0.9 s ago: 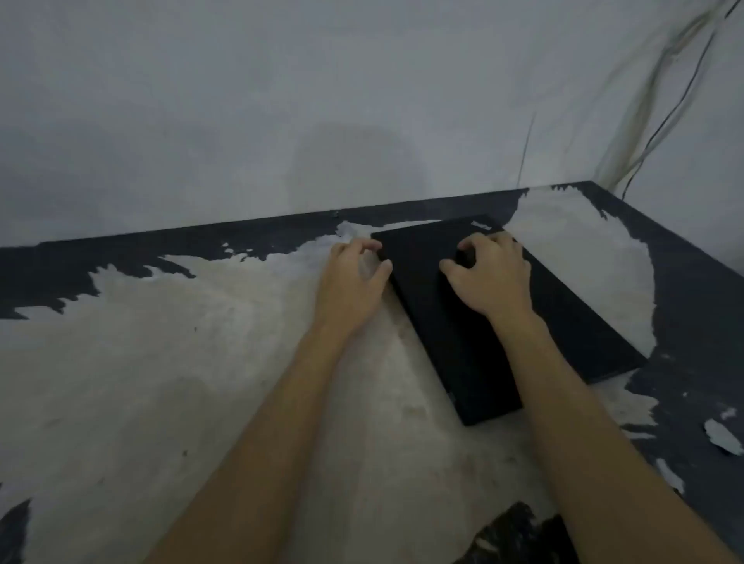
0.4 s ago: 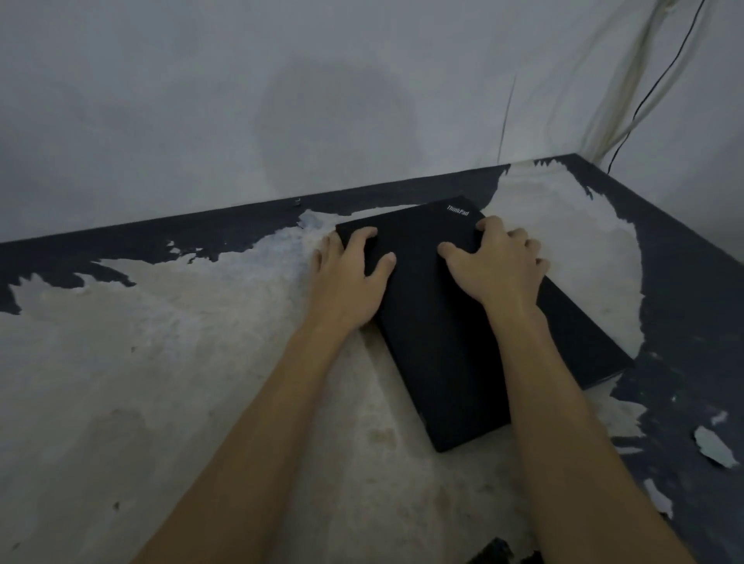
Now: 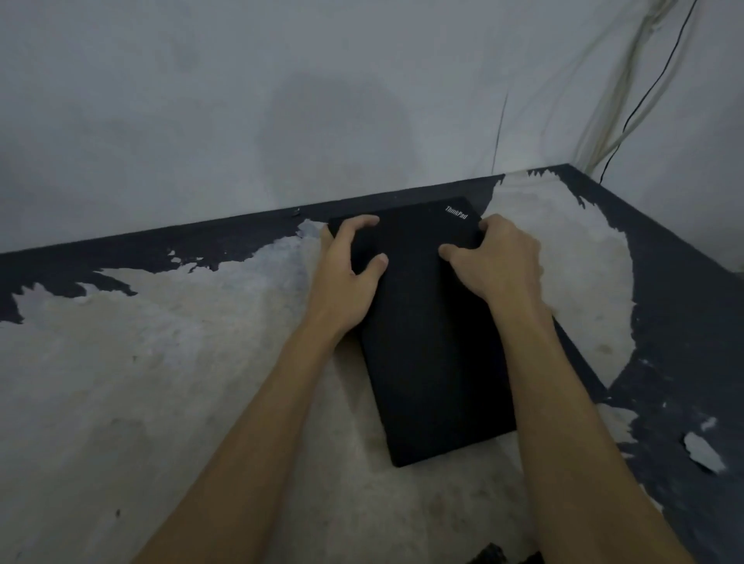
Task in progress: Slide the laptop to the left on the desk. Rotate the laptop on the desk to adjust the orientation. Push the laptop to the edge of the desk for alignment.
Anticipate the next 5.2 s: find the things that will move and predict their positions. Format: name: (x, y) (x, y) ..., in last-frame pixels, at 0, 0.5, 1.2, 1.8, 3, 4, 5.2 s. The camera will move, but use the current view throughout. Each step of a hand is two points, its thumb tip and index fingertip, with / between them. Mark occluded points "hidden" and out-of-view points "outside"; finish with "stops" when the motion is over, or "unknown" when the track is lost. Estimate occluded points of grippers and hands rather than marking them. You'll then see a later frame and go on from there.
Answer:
black ThinkPad laptop: (448, 321) (369, 322) (343, 347) (258, 387) (173, 367) (108, 284) (98, 385)
left hand: (381, 257)/(377, 221) (294, 222)/(276, 190) (242, 215)/(240, 201) (94, 272)/(121, 273) (24, 295)/(71, 319) outside/(5, 214) (28, 250)/(80, 256)
right hand: (443, 242)/(481, 231) (387, 236)/(427, 230) (370, 228)/(381, 256) (233, 240)/(276, 229) (93, 243)/(180, 273) (195, 165)/(225, 198) (58, 170)/(175, 209)

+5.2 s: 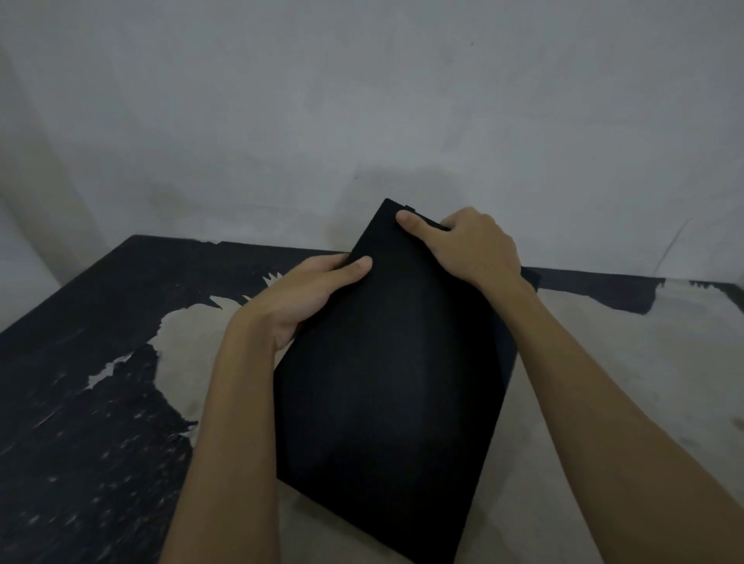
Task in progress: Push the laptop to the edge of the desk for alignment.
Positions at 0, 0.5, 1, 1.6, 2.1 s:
black ThinkPad laptop: (395, 366) (410, 304) (416, 302) (426, 328) (426, 337)
left hand: (372, 259)/(380, 269) (312, 248)/(320, 249) (313, 232)/(330, 245) (342, 259)/(352, 271) (345, 276)/(346, 278)
right hand: (399, 211)/(449, 251) (496, 189)/(507, 245) (528, 232)/(516, 262) (527, 276)/(501, 297) (514, 291)/(506, 313)

